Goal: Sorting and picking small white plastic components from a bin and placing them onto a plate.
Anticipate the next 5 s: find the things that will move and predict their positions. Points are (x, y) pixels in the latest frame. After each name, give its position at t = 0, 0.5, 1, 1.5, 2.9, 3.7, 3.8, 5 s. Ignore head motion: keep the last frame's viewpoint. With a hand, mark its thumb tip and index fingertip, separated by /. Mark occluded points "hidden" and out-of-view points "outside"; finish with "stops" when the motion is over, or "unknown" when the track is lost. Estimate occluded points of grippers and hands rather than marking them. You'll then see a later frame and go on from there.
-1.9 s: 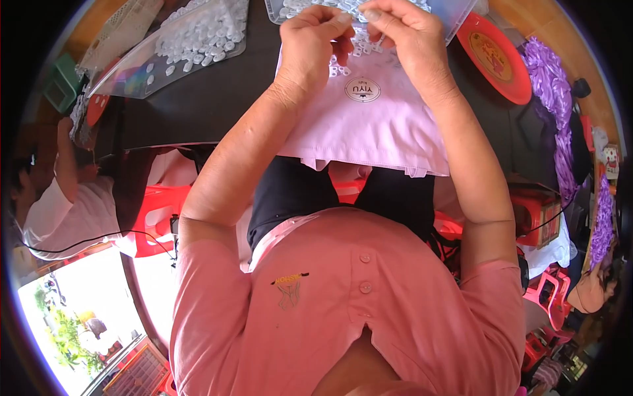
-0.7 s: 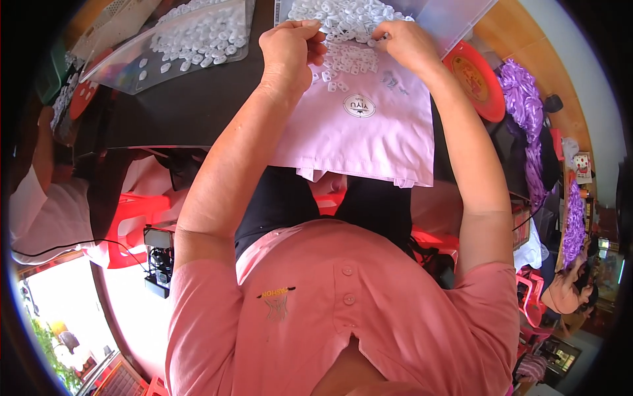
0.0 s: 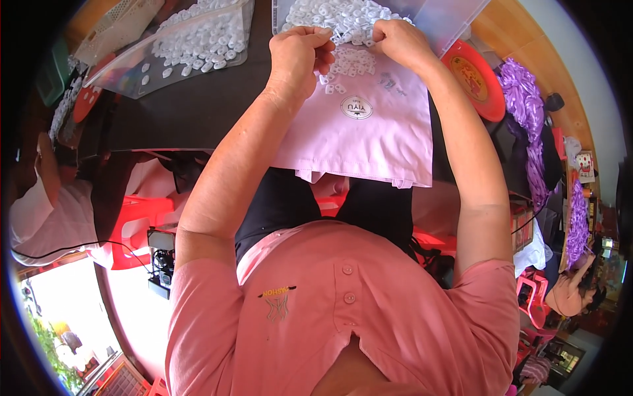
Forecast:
small white plastic component: hidden (353, 55) hidden hidden (360, 34) (367, 45) (365, 44) (363, 41)
left hand: (329, 32)/(329, 36) (325, 22)/(336, 28) (321, 21)/(334, 22) (319, 25)/(338, 27) (352, 33)/(353, 39) (375, 55)/(368, 38) (374, 55)/(367, 38) (368, 51)/(364, 34)
right hand: (383, 44)/(378, 41) (352, 63)/(360, 60) (324, 62)/(326, 60) (324, 63)/(322, 53) (368, 30)/(361, 28) (374, 33)/(373, 54) stops

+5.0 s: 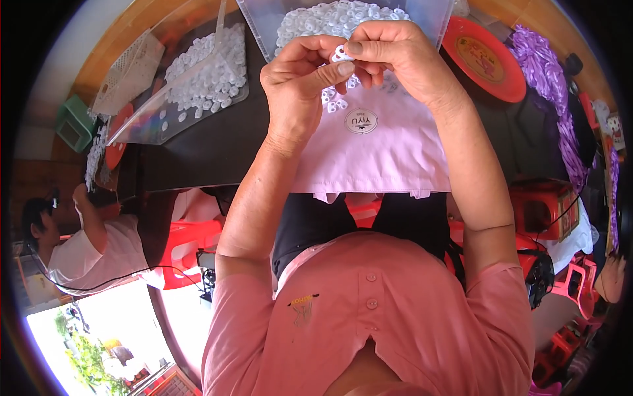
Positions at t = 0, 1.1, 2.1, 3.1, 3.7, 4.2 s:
small white plastic component: (341, 54) (336, 69) (342, 64) hidden hidden hidden
left hand: (349, 63)/(341, 46) (352, 79)/(339, 57) (356, 70)/(340, 65) (98, 309)/(118, 341) (153, 276)/(140, 267) (307, 228)/(277, 214)
right hand: (346, 48)/(358, 65) (343, 57)/(349, 79) (351, 54)/(354, 67) (396, 18)/(384, 22) (444, 77)/(434, 75) (450, 123)/(443, 123)

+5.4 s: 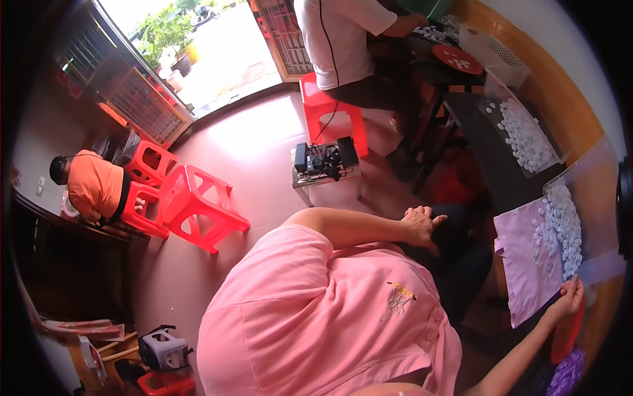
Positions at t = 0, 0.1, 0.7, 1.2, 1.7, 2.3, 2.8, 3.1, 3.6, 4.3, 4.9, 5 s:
left hand: (434, 255)/(444, 216) (436, 256)/(446, 217) (432, 256)/(444, 215) (432, 255)/(444, 215) (431, 258)/(445, 217) (430, 257)/(440, 221) (427, 258)/(439, 222) (432, 254)/(443, 221) (435, 256)/(445, 223) (435, 251)/(440, 216) (433, 240)/(438, 213) (432, 240)/(437, 212)
right hand: (575, 277)/(571, 278) (581, 284)/(577, 285) (588, 279)/(584, 280) (584, 281)/(582, 280) (584, 279)/(581, 278) (583, 278)/(583, 277) (595, 290)/(591, 295) (568, 273)/(569, 275) (552, 274)/(553, 272) (550, 275)/(552, 273) (568, 292)/(571, 292) (567, 313)/(572, 313)

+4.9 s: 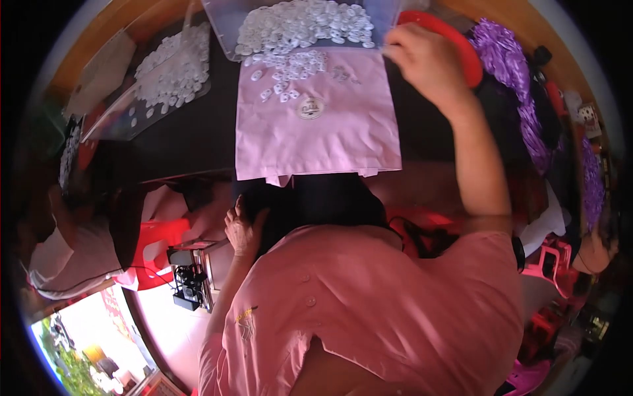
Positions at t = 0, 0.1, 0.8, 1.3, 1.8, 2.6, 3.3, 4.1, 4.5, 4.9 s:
red plastic plate with gold center: (453, 44) (453, 44) (440, 37) (479, 37) (134, 208) (167, 222) (256, 139) (326, 107) (361, 82) (348, 87)
left hand: (266, 211)/(238, 197) (265, 213)/(237, 199) (102, 192)/(94, 192) (112, 188)/(106, 189) (81, 229)/(105, 191) (131, 239)/(129, 204) (126, 167)/(136, 149) (155, 153)/(153, 144) (163, 150)/(157, 141) (165, 149)/(160, 140)
right hand: (388, 49)/(391, 42) (420, 53)/(424, 44) (469, 60)/(470, 52) (529, 110)/(529, 91) (192, 216)/(166, 216) (232, 175)/(190, 184) (333, 148)/(319, 122) (409, 126)/(405, 102) (441, 118)/(443, 93) (429, 112)/(429, 89)

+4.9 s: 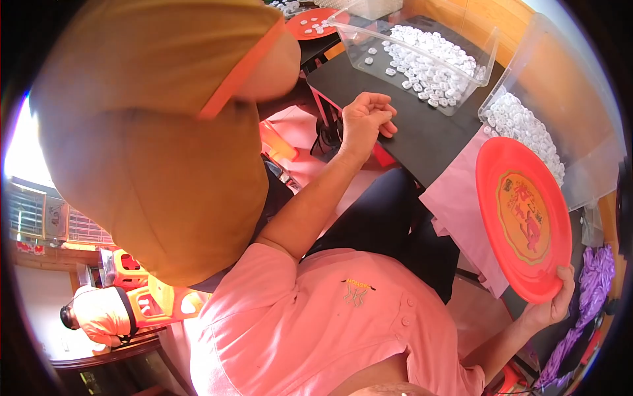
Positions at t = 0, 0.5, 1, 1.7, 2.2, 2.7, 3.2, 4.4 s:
red plastic plate with gold center: (524, 218) (517, 219) (513, 213) (510, 210) (512, 214) (583, 272) (586, 282) (574, 244)
right hand: (548, 280)/(559, 268) (544, 280)/(554, 267) (542, 270)/(552, 255) (541, 263)/(549, 250) (541, 271)/(551, 257) (569, 329)/(577, 327) (571, 320)/(576, 321) (567, 274)/(571, 272)

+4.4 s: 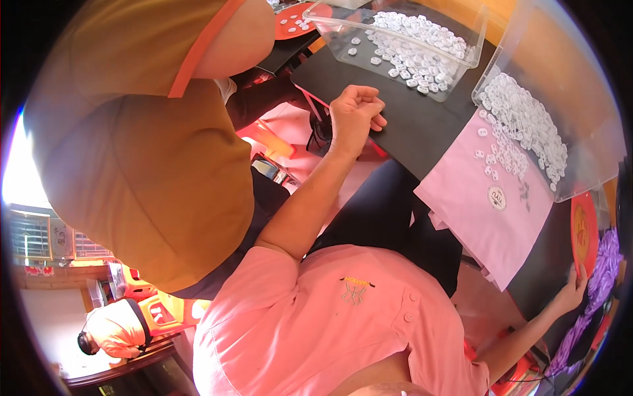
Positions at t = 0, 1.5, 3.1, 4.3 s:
red plastic plate with gold center: (584, 236) (612, 277) (300, 185) (250, 140)
left hand: (380, 103)/(378, 94) (371, 100)/(368, 89) (264, 172)/(279, 165) (287, 56)/(272, 43)
right hand: (577, 269)/(581, 266) (588, 324)/(590, 326) (346, 218)/(333, 198) (274, 144)/(268, 136)

